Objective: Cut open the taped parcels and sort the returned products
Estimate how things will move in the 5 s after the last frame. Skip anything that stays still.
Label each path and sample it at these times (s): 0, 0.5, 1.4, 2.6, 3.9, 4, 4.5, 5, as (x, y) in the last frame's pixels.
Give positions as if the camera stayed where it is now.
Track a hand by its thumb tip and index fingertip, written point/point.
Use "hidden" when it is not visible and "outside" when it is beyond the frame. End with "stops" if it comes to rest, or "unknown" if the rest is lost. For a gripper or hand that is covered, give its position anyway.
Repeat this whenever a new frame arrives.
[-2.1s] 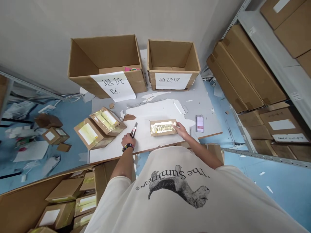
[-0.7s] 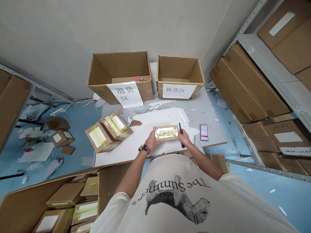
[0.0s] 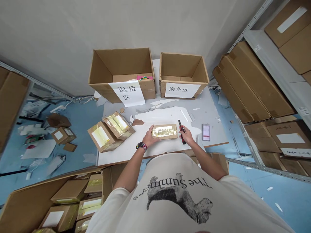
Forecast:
red and black utility knife: (182, 132) (180, 125) (166, 130) (165, 129) (188, 128) (189, 128) (190, 129) (190, 130)
left hand: (161, 139)/(154, 125) (161, 141)/(154, 126) (160, 140)/(155, 126) (160, 140)/(155, 126) (160, 141)/(156, 126) (160, 141)/(156, 126) (160, 140)/(156, 126) (174, 140)/(177, 131)
right hand: (180, 132)/(180, 126) (180, 129)/(178, 122) (167, 133)/(161, 132) (170, 130)/(166, 130) (193, 131)/(185, 129) stops

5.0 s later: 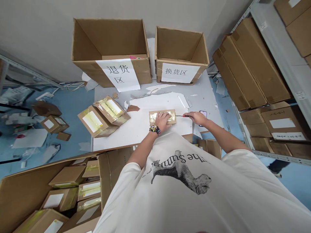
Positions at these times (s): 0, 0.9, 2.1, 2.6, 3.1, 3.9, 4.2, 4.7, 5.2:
red and black utility knife: (187, 116) (184, 119) (184, 120) (185, 124) (185, 121) stops
left hand: (171, 126)/(173, 117) (174, 125)/(172, 119) (172, 121)/(173, 119) (171, 120)/(172, 117) (170, 116)/(171, 110) stops
right hand: (191, 117)/(184, 115) (187, 122)/(183, 118) (185, 122)/(181, 119) (187, 127)/(184, 124) (186, 122)/(183, 120) stops

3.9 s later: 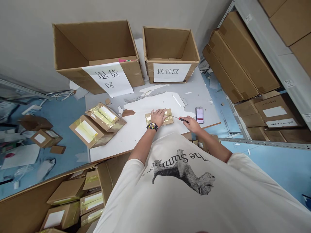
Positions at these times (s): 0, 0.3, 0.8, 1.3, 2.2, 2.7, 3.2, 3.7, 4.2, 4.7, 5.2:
red and black utility knife: (183, 119) (180, 119) (179, 118) (181, 119) (178, 117) (178, 119) (177, 118) (176, 116) (183, 114) (154, 116) (145, 125)
left hand: (166, 116)/(167, 109) (166, 114)/(167, 109) (166, 116)/(167, 109) (165, 115)/(169, 111) (165, 114)/(168, 110) (165, 114)/(167, 110) (165, 114)/(168, 110) (165, 113)/(167, 110) (165, 118)/(166, 111) (156, 117)/(156, 114) (144, 124)/(145, 125)
right hand: (184, 121)/(179, 117) (183, 121)/(178, 117) (183, 121)/(177, 117) (185, 122)/(180, 117) (181, 121)/(177, 116) (182, 122)/(177, 117) (180, 123)/(176, 117) (179, 121)/(176, 114) (183, 117)/(182, 111) (158, 116)/(154, 113) (155, 127)/(155, 119)

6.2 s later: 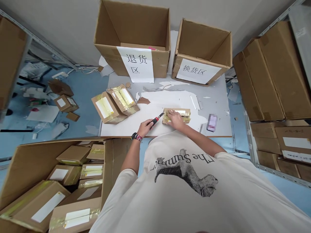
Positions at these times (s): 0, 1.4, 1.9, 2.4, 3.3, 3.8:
red and black utility knife: (155, 121) (148, 118) (152, 119) (158, 119) (155, 119) (155, 119)
left hand: (154, 122)/(155, 121) (150, 120)/(149, 116) (153, 123)/(152, 118) (156, 123)/(157, 117) (152, 122)/(154, 117) (153, 122)/(154, 117)
right hand: (168, 123)/(166, 117) (171, 117)/(166, 109) (171, 114)/(167, 107) (171, 113)/(167, 107) (168, 114)/(166, 109) (168, 113)/(166, 109)

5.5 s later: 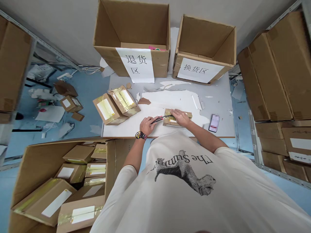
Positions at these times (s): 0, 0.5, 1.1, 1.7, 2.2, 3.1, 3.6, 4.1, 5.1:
small taped cardboard parcel: (177, 118) (176, 121) (179, 123) (179, 124) (178, 124) (178, 124) (177, 123) (175, 116) (177, 120)
red and black utility knife: (159, 119) (157, 119) (161, 121) (157, 122) (150, 118) (150, 121) stops
left hand: (156, 122)/(157, 117) (155, 120)/(157, 115) (157, 123)/(160, 119) (152, 126)/(154, 120) (149, 122)/(147, 119) unknown
right hand: (175, 116)/(169, 113) (175, 115)/(172, 115) (174, 119)/(172, 120) (178, 118)/(173, 116) (186, 120)/(184, 118) (192, 118)/(188, 117) (185, 123)/(188, 115) (184, 122)/(186, 117) (184, 128)/(185, 121)

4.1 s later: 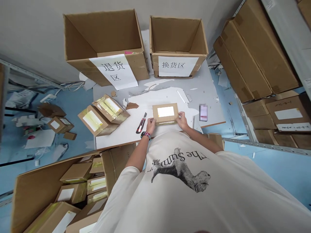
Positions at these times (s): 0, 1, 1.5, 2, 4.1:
red and black utility knife: (141, 124) (141, 124) (143, 123) (150, 110) (161, 115)
left hand: (155, 120)/(154, 118) (158, 126)/(156, 118) (144, 131)/(141, 128) (153, 113)/(154, 116) (161, 115)/(160, 117)
right hand: (175, 118)/(176, 113) (176, 124)/(176, 118) (185, 119)/(184, 115) (166, 113)/(167, 108) (193, 124)/(191, 117)

